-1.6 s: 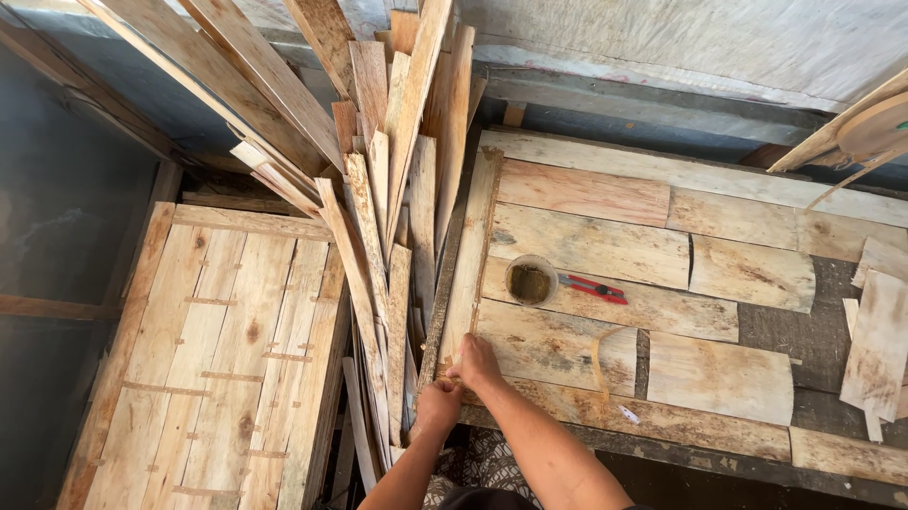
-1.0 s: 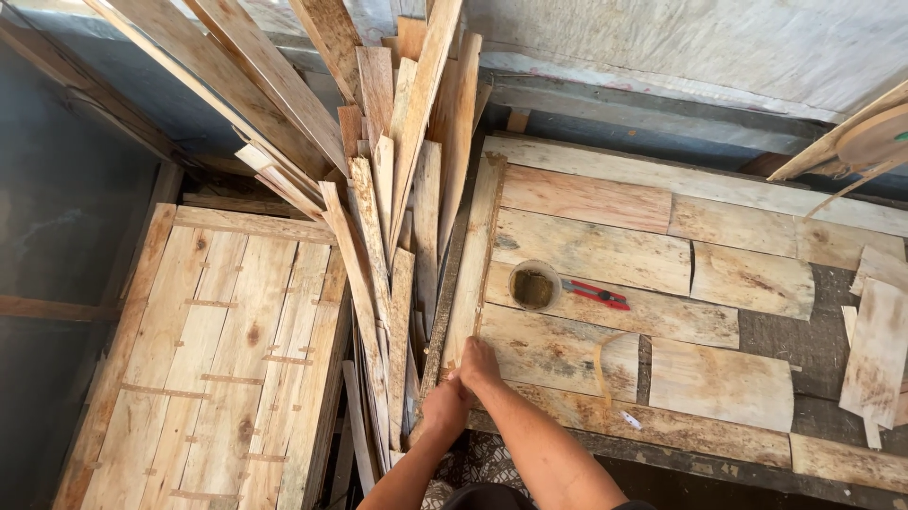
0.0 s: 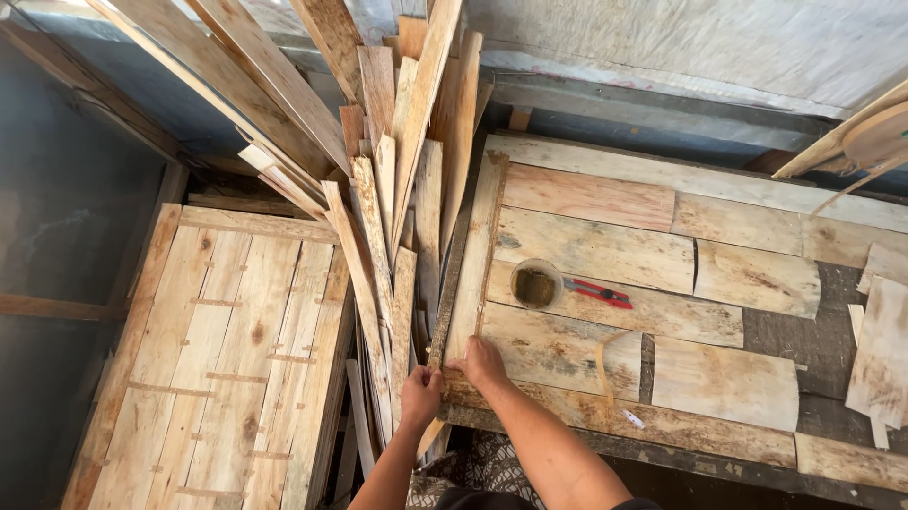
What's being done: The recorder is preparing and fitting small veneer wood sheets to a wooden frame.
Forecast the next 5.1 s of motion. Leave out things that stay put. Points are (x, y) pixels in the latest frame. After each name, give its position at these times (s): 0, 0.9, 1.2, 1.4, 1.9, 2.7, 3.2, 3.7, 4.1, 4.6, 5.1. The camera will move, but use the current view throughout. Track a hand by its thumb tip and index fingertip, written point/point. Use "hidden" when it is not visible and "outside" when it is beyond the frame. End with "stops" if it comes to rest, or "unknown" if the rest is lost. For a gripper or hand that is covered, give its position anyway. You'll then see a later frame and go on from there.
short piece of brown paper tape: (441, 371) (447, 374) (457, 359) (480, 354) (529, 314) (533, 290) (533, 292) (532, 290) (529, 289) (487, 306) (457, 362)
left hand: (438, 369)/(435, 376) (434, 370)/(431, 376) (449, 369)/(448, 369) (478, 364)/(476, 362) (518, 314)/(514, 317) (522, 289)/(516, 293) (523, 294)/(516, 297) (522, 295)/(516, 297) (521, 296)/(517, 298) (476, 306)/(471, 308) (444, 365)/(443, 371)
right hand: (447, 364)/(470, 353) (452, 384)/(466, 357) (460, 366)/(464, 353) (480, 354)/(483, 352) (540, 310)/(542, 310) (532, 289)/(557, 280) (528, 288)/(558, 283) (527, 288)/(558, 285) (531, 284)/(553, 287) (548, 271)/(564, 280) (501, 325)/(505, 327)

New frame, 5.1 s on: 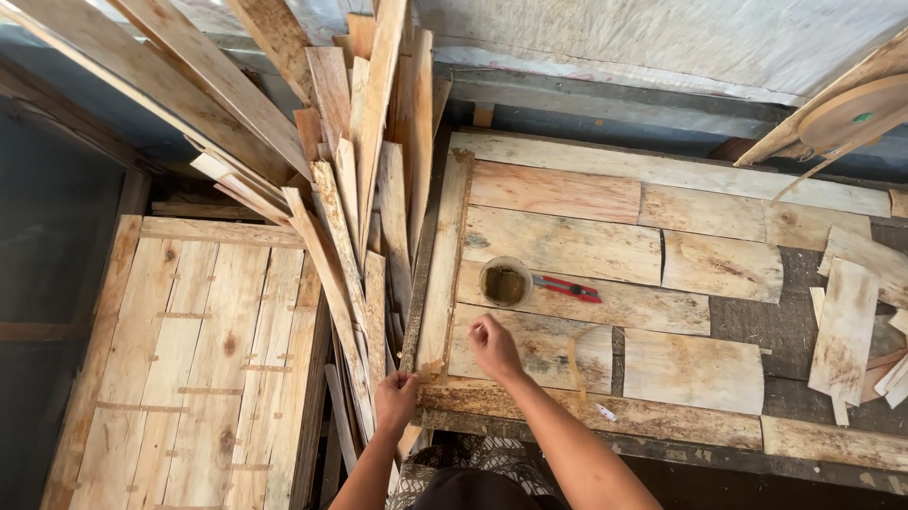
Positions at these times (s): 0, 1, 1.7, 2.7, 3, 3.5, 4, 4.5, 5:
short piece of brown paper tape: (428, 370) (420, 378) (418, 382) (417, 382) (416, 381) (415, 379) (414, 377) (411, 374) (418, 371)
left hand: (415, 374)/(415, 379) (416, 387)/(415, 394) (414, 390)/(414, 396) (422, 387)/(417, 393) (421, 388)/(417, 391) (435, 391)/(433, 390) (408, 374)/(403, 376) (427, 399)/(424, 385) (431, 399)/(427, 385)
right hand: (469, 330)/(474, 331) (434, 370)/(449, 369) (431, 372)/(450, 366) (424, 377)/(451, 349) (424, 377)/(451, 349) (426, 376)/(458, 343) (426, 372)/(451, 356) (432, 360)/(450, 356) (439, 351)/(452, 354)

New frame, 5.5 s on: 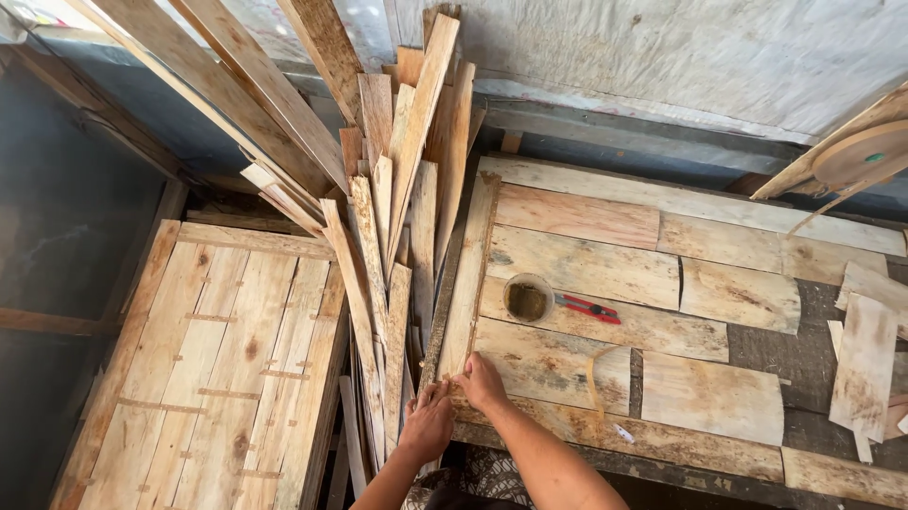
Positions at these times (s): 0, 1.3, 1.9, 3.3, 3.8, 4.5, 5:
tiny piece of brown paper tape: hidden (504, 373) (518, 360) (534, 315) stops
left hand: (450, 414)/(446, 408) (499, 375)/(496, 377) (511, 365)/(508, 368) (521, 339)/(502, 315) (531, 341)/(512, 310) (529, 341)/(511, 307) (524, 340)/(504, 309)
right hand: (454, 378)/(471, 371) (509, 371)/(510, 373) (526, 358)/(526, 358) (537, 315)/(543, 316) stops

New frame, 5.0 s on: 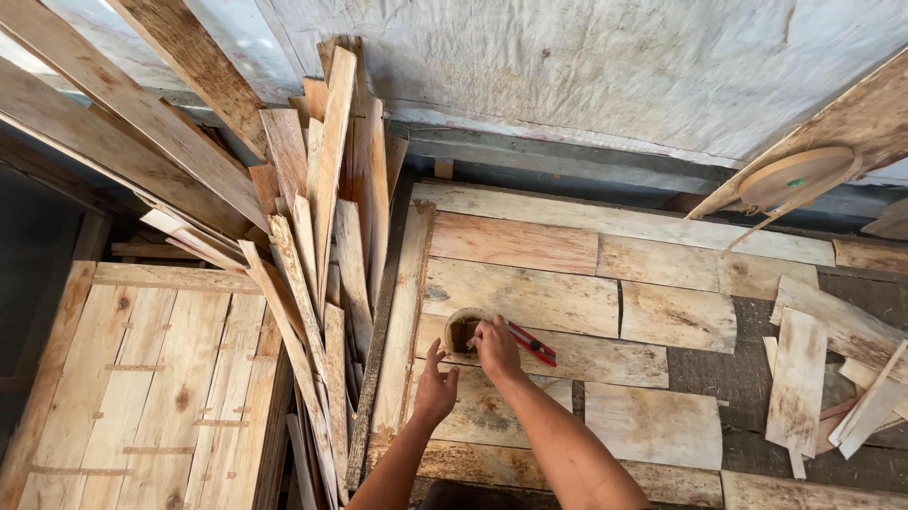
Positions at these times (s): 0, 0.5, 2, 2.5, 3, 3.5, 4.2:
round plastic cup of brownish liquid: (465, 331) (459, 334) (586, 325) stops
tiny piece of brown paper tape: (471, 341) (472, 340) (583, 329) (589, 327) (593, 313) (584, 268) (576, 264)
left hand: (456, 369)/(435, 337) (453, 368)/(442, 341) (564, 351)/(548, 329) (559, 349)/(550, 331) (538, 312)/(533, 299) (524, 280)/(521, 254) (531, 266)/(529, 239)
right hand: (472, 340)/(479, 336) (470, 344)/(477, 332) (585, 327)/(590, 326) (591, 328)/(601, 322) (594, 311)/(603, 314) (579, 269)/(586, 270) (569, 268)/(574, 268)

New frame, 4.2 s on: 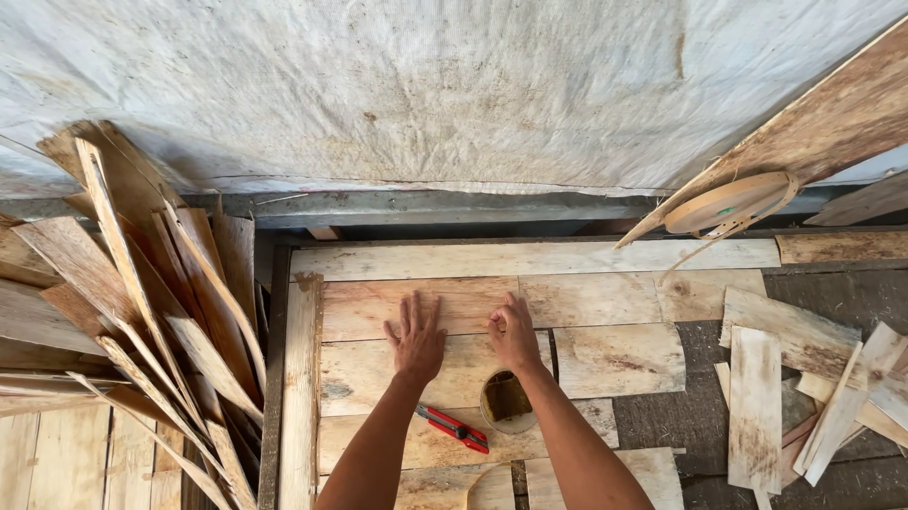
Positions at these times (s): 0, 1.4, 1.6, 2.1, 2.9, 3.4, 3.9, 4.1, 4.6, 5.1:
tiny piece of brown paper tape: (495, 317) (431, 278) stops
right hand: (488, 323)/(494, 322) (430, 279)/(435, 276) (430, 280)/(436, 277) (433, 278)/(436, 276) (432, 275)/(434, 261) (432, 278)/(441, 257) (436, 284)/(438, 262) stops

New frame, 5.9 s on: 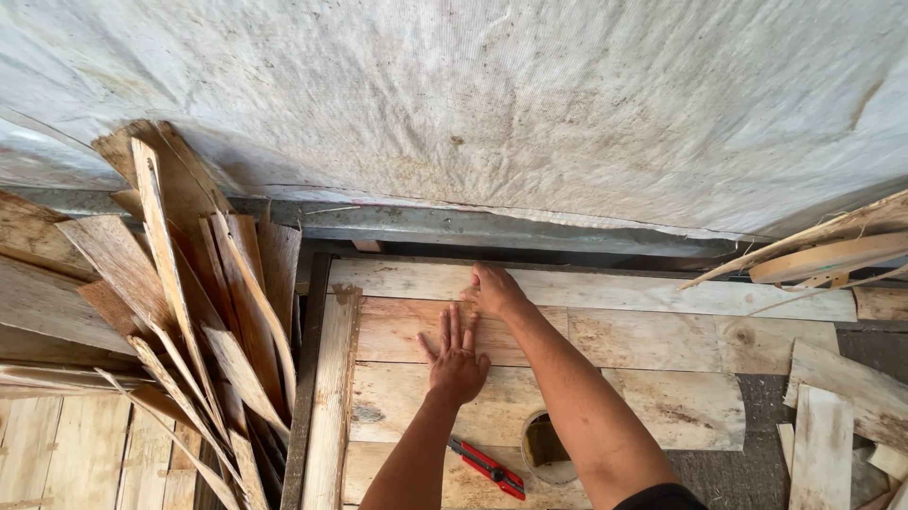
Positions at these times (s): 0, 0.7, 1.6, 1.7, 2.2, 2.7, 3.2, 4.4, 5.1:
left hand: (482, 355)/(473, 312) (486, 362)/(461, 309) (491, 360)/(458, 312) (495, 361)/(457, 311) (488, 363)/(458, 311) (487, 363)/(456, 312) (483, 364)/(455, 311) (489, 373)/(467, 333) (435, 472)/(417, 431)
right hand: (463, 298)/(479, 283) (485, 296)/(480, 283) (506, 340)/(471, 296) (500, 349)/(469, 301) (500, 349)/(467, 305) (493, 326)/(481, 293) (462, 310)/(487, 307) (501, 365)/(504, 351) (584, 443)/(579, 424)

